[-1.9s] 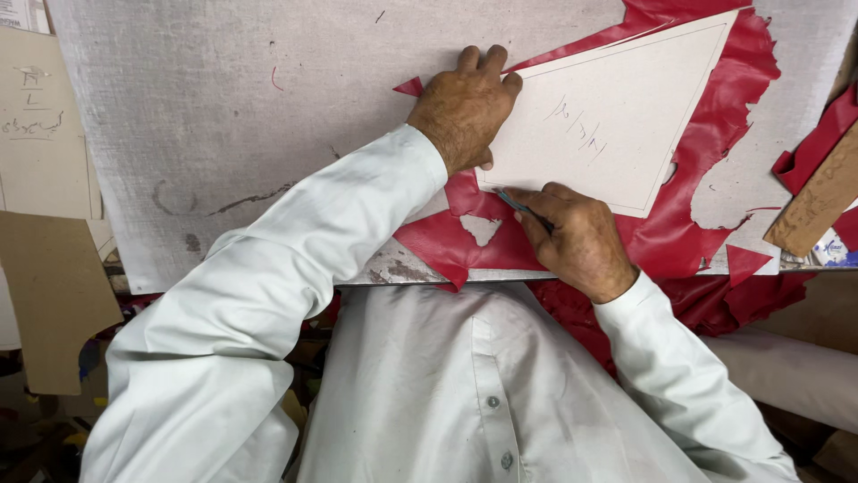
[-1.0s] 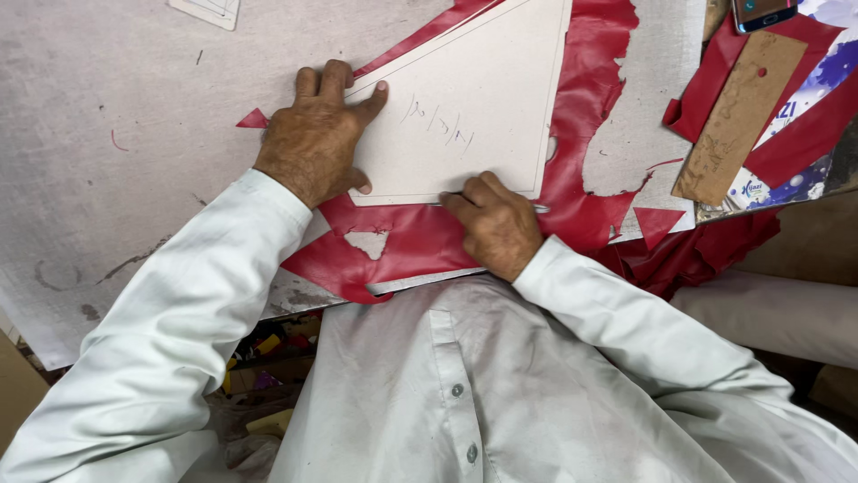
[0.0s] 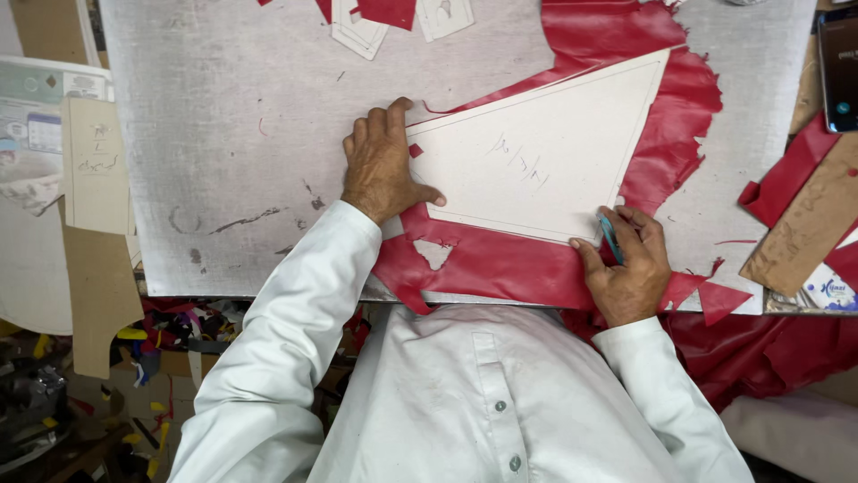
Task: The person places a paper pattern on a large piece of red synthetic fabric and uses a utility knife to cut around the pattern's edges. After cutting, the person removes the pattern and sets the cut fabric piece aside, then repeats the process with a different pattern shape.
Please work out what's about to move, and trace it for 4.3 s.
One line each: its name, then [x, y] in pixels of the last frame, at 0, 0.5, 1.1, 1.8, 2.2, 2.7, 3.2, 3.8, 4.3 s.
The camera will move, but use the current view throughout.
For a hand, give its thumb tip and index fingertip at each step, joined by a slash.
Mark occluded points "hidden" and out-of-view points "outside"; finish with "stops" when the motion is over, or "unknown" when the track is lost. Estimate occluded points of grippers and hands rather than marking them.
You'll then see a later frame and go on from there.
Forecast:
teal utility knife: [610, 239] [601, 229] [634, 229] [679, 239] [615, 181] outside [405, 105] [501, 171] [710, 74]
large tapered paper pattern with printed back: [543, 150] [543, 156] outside outside outside outside outside outside [278, 42]
large tapered red fabric panel: hidden hidden [517, 145] [560, 118] [400, 11] outside outside outside outside
large ragged red fabric sheet: [657, 174] [657, 174] [657, 174] [657, 174] [657, 174] [657, 174] [657, 174] [657, 174] [649, 213]
left hand: [439, 204]/[406, 100] [440, 156]/[436, 138] [389, 154]/[334, 72] [511, 228]/[495, 176] [460, 189]/[428, 127] [292, 64]/[253, 44] [286, 29]/[270, 35] outside [450, 231]/[436, 202]
right hand: [573, 241]/[605, 209] [566, 237]/[603, 209] [579, 219]/[622, 197] [613, 195]/[687, 144] [528, 130]/[592, 91] [333, 18]/outside [357, 116]/[336, 72] [483, 162]/[480, 134] [647, 132]/[707, 85]

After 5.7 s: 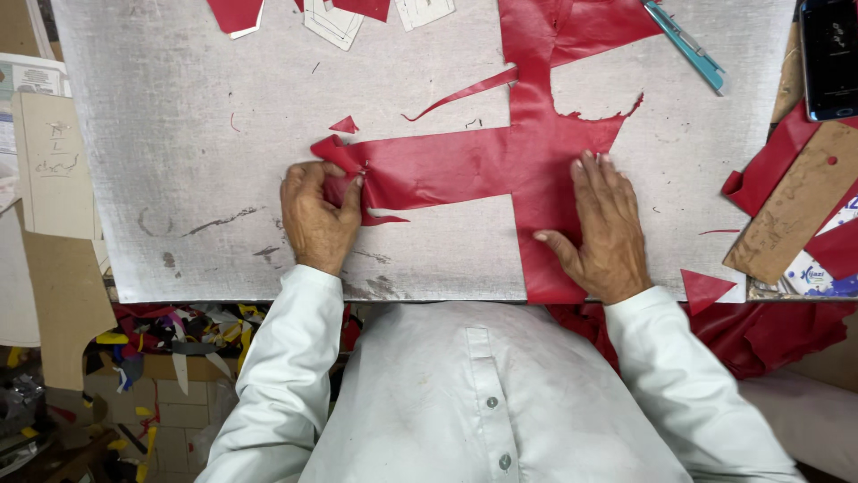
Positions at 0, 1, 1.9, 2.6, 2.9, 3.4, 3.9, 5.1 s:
large ragged red fabric sheet: [536, 154] [535, 152] [537, 119] stops
beige paper pattern with handwriting: [56, 166] [56, 166] [56, 166] [56, 166] [56, 166] [47, 164] hidden [37, 163]
left hand: [361, 183]/[335, 174] [343, 201]/[329, 181] [403, 220]/[373, 188] [388, 215]/[363, 190] [205, 213]/[188, 208] [76, 194]/outside unknown
right hand: [537, 232]/[580, 161] [378, 250]/[369, 164] [795, 17]/outside [435, 183]/[452, 128] [428, 191]/[449, 142] [427, 187]/[447, 142] [459, 177]/[479, 123] outside

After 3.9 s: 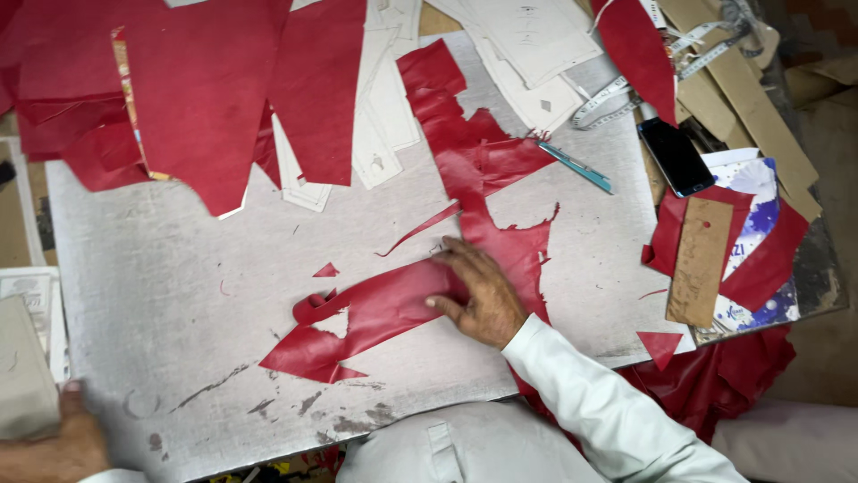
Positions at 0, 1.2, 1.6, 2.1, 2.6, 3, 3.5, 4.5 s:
narrow red fabric panel stacked with white pattern: [318, 87] [318, 87] [318, 87] [318, 87] [318, 87] [318, 87] [316, 95] [138, 84]
wide white paper pattern with handwriting: [534, 34] [516, 17] outside [562, 1] [532, 36] [522, 55] [515, 59] [515, 59]
narrow white paper pattern: [302, 181] [302, 181] [302, 181] [302, 181] [302, 181] [302, 181] [302, 181] [358, 92]
right hand: [434, 299]/[441, 253] [439, 71]/outside [446, 82]/outside [466, 41]/outside [484, 72]/[525, 51] [507, 99]/[524, 95] [503, 99]/[518, 79] [338, 175]/[368, 96]

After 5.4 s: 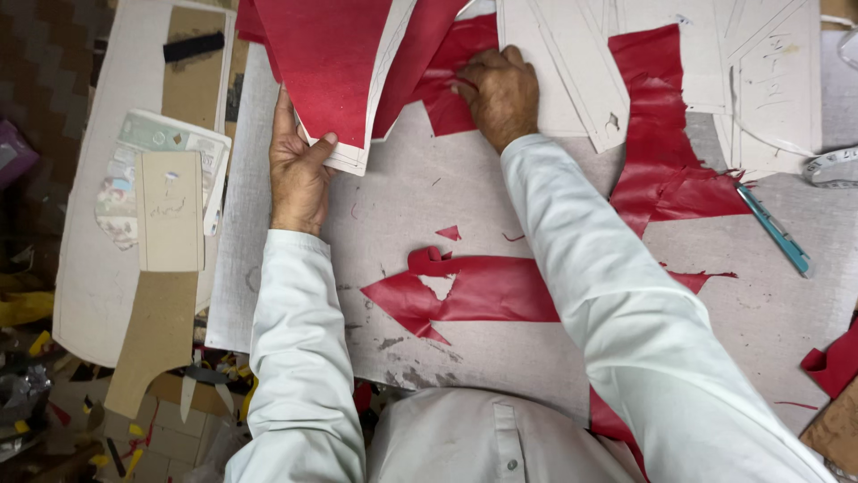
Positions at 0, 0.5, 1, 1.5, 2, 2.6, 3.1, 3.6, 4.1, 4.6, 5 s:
teal utility knife: [774, 229] [774, 229] [774, 229] [774, 229] [774, 229] [774, 229] [742, 214] [558, 255] [494, 234] [530, 269] [741, 279]
large tapered red fabric panel: [418, 54] [420, 87] [422, 124] stops
brown rectangular cardboard template: [839, 436] [839, 436] [839, 436] outside [540, 310] [535, 299] stops
narrow red fabric panel stacked with white pattern: [332, 67] [336, 166] [350, 158] stops
left hand: [342, 120]/[286, 49] [348, 204]/[316, 178] [446, 305]/[449, 291] [457, 312]/[467, 298] [481, 331]/[470, 288] [474, 324]/[473, 310] [565, 403]/[547, 316] [570, 403]/[549, 317] [573, 403]/[553, 317] [569, 407]/[547, 328] [562, 382]/[547, 321]

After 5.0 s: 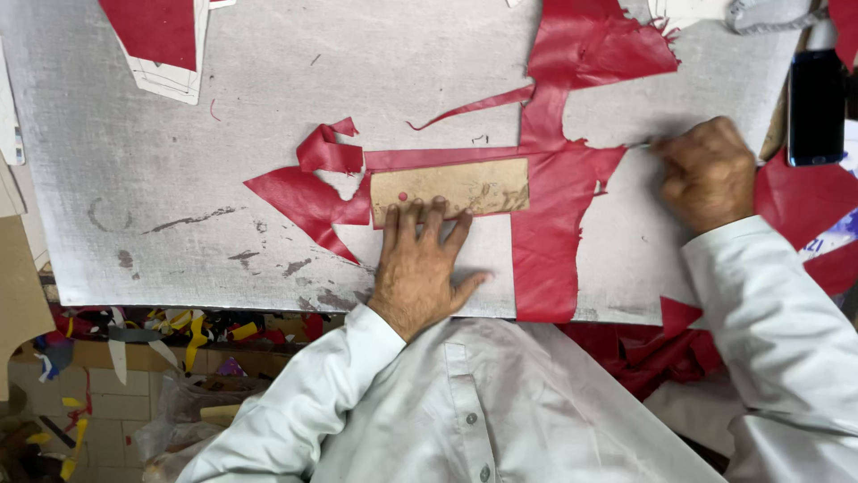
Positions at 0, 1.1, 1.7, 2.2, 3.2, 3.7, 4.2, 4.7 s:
teal utility knife: [657, 145] hidden [721, 224] [590, 266] [720, 292] outside [834, 224] [528, 253]
brown rectangular cardboard template: [450, 190] [450, 190] [450, 190] [468, 197] [668, 274] [823, 267] [766, 224] [668, 208]
long red fabric strip: hidden hidden [548, 266] [549, 277] [609, 204] [583, 222] [464, 225] [439, 231]
small rectangular red fabric piece: hidden hidden hidden [518, 172] [628, 281] [795, 238] [779, 241] [761, 244]
left hand: [483, 276]/[464, 215] [402, 182]/[447, 171] [409, 186]/[449, 169] [438, 232]/[447, 172] [609, 223]/[613, 170] [651, 135]/[659, 117] [400, 214]/[359, 195] [367, 247]/[355, 223]
right hand: [663, 162]/[646, 150] [467, 248]/[435, 238] [672, 221]/[654, 202] [560, 263]/[572, 241] [690, 268]/[698, 250] outside/[855, 251] [810, 193]/[794, 182] [490, 261]/[531, 214]

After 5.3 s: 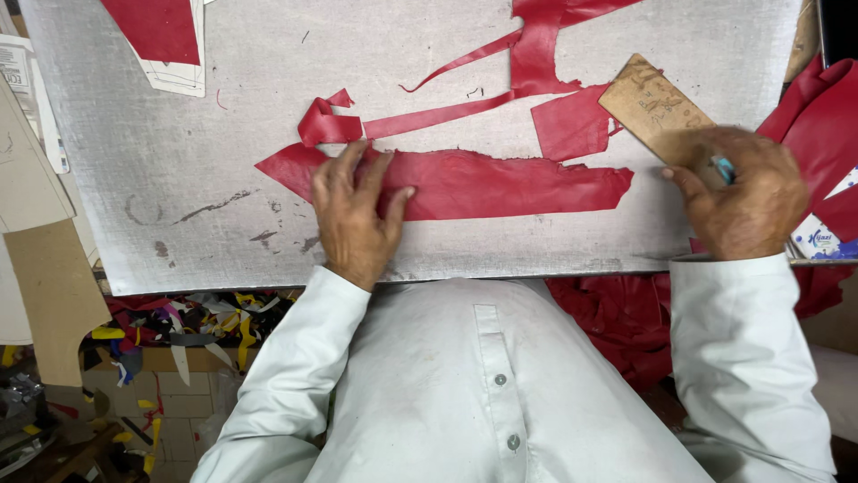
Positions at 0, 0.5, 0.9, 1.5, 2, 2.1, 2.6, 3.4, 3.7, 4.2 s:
teal utility knife: [723, 168] [763, 180] [528, 233] [520, 236] [461, 174] [406, 181] [622, 175] [581, 192] [565, 199] [481, 196]
brown rectangular cardboard template: [670, 121] [677, 125] [469, 197] [447, 193] [445, 193] [445, 193] [445, 193] [445, 193] [447, 240] [208, 243]
long red fabric strip: [489, 185] [481, 163] [481, 163] [481, 163] [481, 163] [481, 163] [481, 163] [481, 163] [403, 199] [167, 171]
left hand: [424, 200]/[398, 153] [471, 271]/[443, 177] [403, 236]/[375, 195] [385, 228]/[388, 208] [404, 236]/[422, 208] [404, 237]/[421, 212] [406, 230]/[422, 203] [472, 198]/[487, 170] [480, 258]/[492, 245] [169, 200]/[154, 174]
right hand: [663, 178]/[703, 144] [679, 178]/[710, 145] [511, 226]/[524, 191] [516, 215]/[513, 200] [484, 186]/[465, 170] [435, 185]/[416, 174] [582, 180]/[564, 160] [538, 258]/[530, 234] [547, 220]/[553, 184] [478, 189]/[465, 176]

